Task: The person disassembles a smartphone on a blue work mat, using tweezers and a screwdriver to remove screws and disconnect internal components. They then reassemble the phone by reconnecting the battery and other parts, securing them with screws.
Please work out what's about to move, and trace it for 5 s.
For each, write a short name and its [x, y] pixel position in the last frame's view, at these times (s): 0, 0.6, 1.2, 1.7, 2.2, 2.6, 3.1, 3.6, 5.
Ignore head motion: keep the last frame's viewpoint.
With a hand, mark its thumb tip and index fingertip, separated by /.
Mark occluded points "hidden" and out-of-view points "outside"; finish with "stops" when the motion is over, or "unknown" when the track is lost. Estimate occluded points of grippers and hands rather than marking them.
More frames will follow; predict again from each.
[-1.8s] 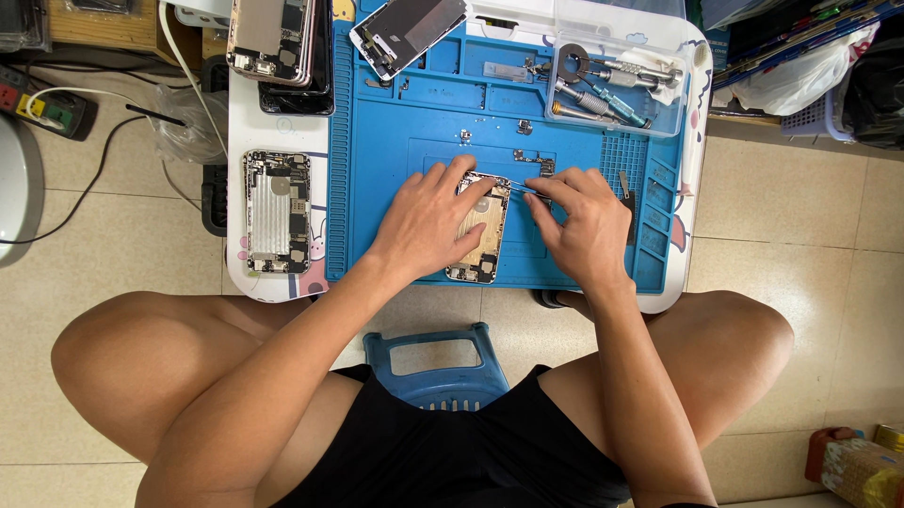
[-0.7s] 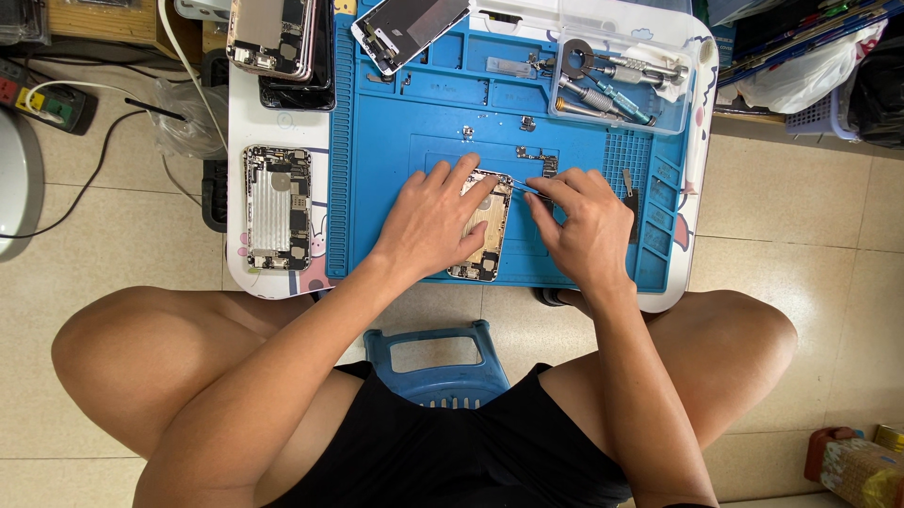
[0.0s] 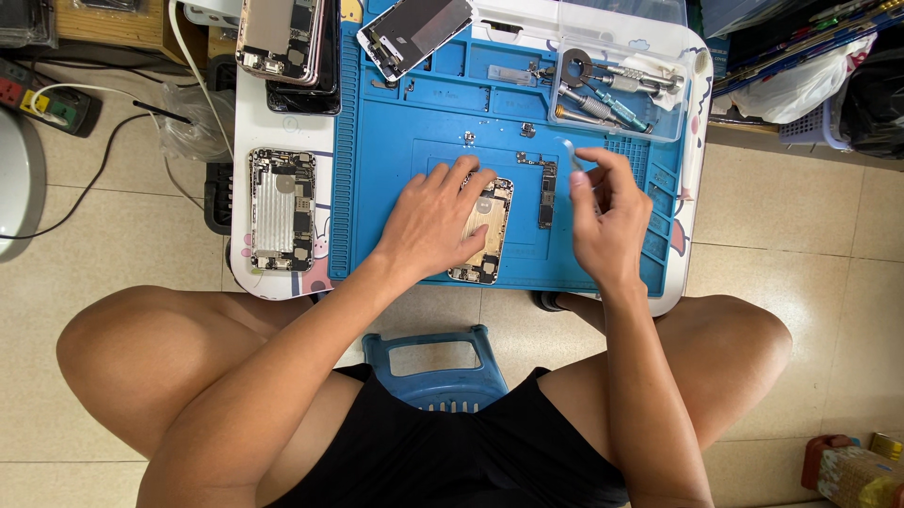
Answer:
metal tweezers: [588, 181] [595, 118] [560, 117] [614, 125] [610, 185] [606, 198] [605, 196] [606, 186] hidden
left hand: [480, 232]/[489, 180] [483, 230]/[486, 182] [486, 224]/[486, 179] [486, 221]/[486, 178] [470, 215]/[468, 187] [470, 215]/[463, 178] [464, 212]/[454, 193] stops
right hand: [585, 173]/[577, 154] [560, 128]/[556, 120] [536, 108]/[533, 107] [586, 119]/[588, 117] [599, 197]/[597, 182] [596, 211]/[598, 191] [599, 201]/[599, 188] [596, 183]/[598, 174] [555, 219]/[560, 160]

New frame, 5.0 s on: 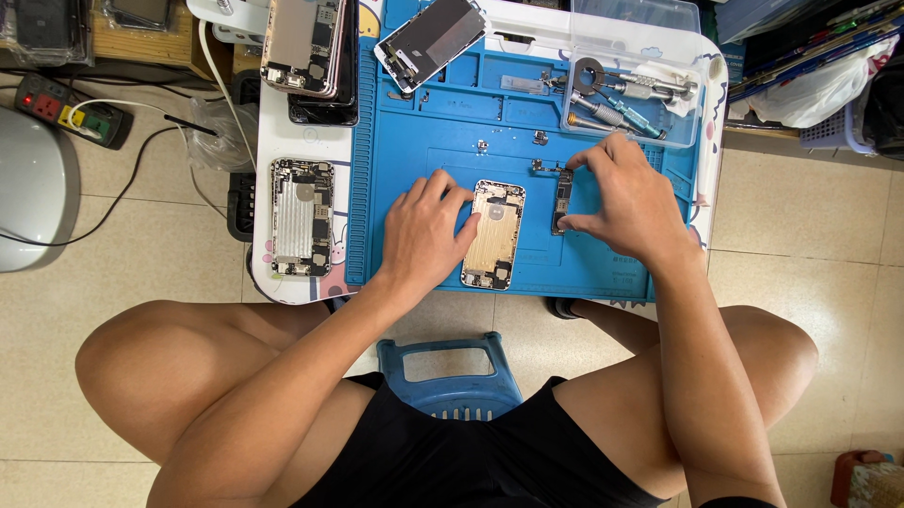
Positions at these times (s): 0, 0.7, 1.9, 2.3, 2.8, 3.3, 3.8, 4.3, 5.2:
narrow black phone logic board: [562, 199] [563, 215] [513, 235] stops
left hand: [474, 217]/[467, 204] [475, 217]/[466, 203] [484, 249]/[479, 214] [486, 247]/[479, 213] [484, 249]/[478, 214] [483, 248]/[479, 209] [485, 255]/[487, 194] stops
right hand: [569, 225]/[574, 167] [579, 206]/[576, 197] [532, 211]/[525, 197] [529, 210]/[524, 197] [526, 209]/[523, 195] [522, 207]/[523, 194] [515, 210]/[519, 196] [515, 210]/[520, 198] [503, 217]/[515, 200]

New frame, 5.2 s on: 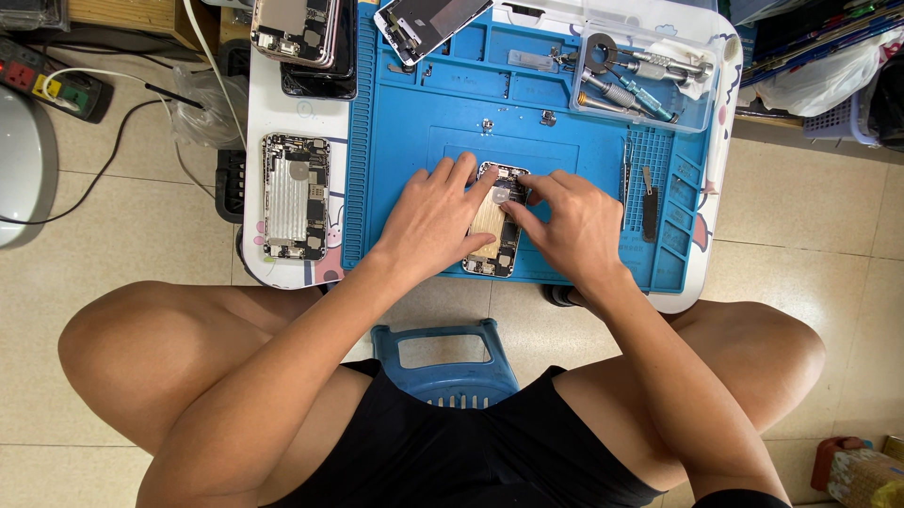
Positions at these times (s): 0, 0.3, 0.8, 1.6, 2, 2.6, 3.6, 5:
metal tweezers: [626, 175] [626, 175] [626, 175] [626, 175] [626, 175] [626, 175] [571, 177] [548, 176]
left hand: [488, 238]/[490, 175] [487, 238]/[491, 176] [487, 238]/[487, 175] [487, 240]/[488, 176] [493, 239]/[495, 177] [518, 237]/[506, 180] [524, 266]/[510, 180] [521, 268]/[507, 178]
right hand: [509, 201]/[521, 183] [507, 202]/[518, 177] [508, 201]/[516, 177] [509, 202]/[514, 179] [508, 202]/[513, 182] [552, 180]/[548, 167] [548, 161]/[539, 165] [532, 165]/[526, 168]

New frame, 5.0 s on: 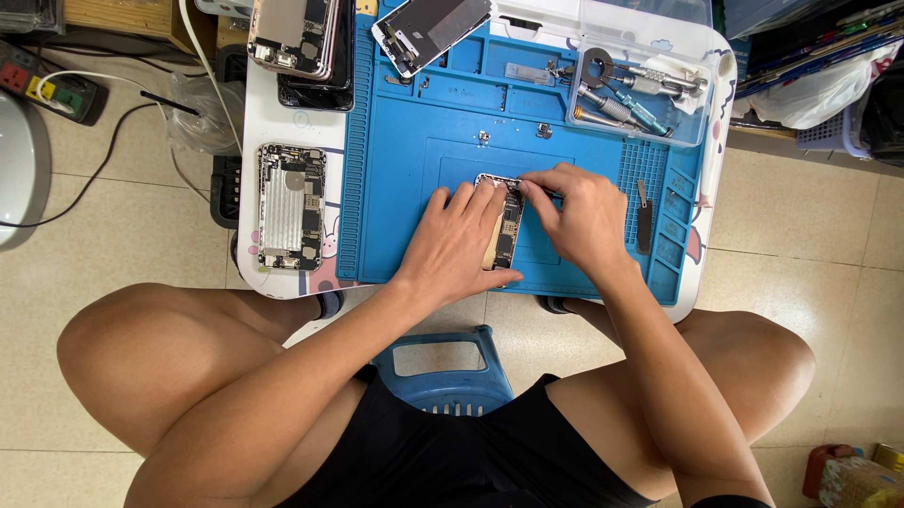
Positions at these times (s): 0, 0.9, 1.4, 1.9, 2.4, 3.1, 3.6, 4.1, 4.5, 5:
metal tweezers: [542, 189] [590, 201] [529, 311] [523, 306] [515, 296] [520, 287] [518, 288] [514, 288] [518, 292] [510, 290]
left hand: [515, 279]/[502, 190] [515, 293]/[504, 193] [499, 307]/[502, 195] [474, 293]/[504, 193] [455, 273]/[506, 191] [489, 307]/[523, 196] [482, 293]/[521, 208] [490, 304]/[518, 208] stops
right hand: [527, 178]/[521, 180] [553, 189]/[557, 190] [513, 295]/[509, 275] [503, 286]/[504, 266] [504, 283]/[504, 266] [507, 276]/[511, 278] [504, 278]/[506, 269] [511, 279]/[507, 269] stops

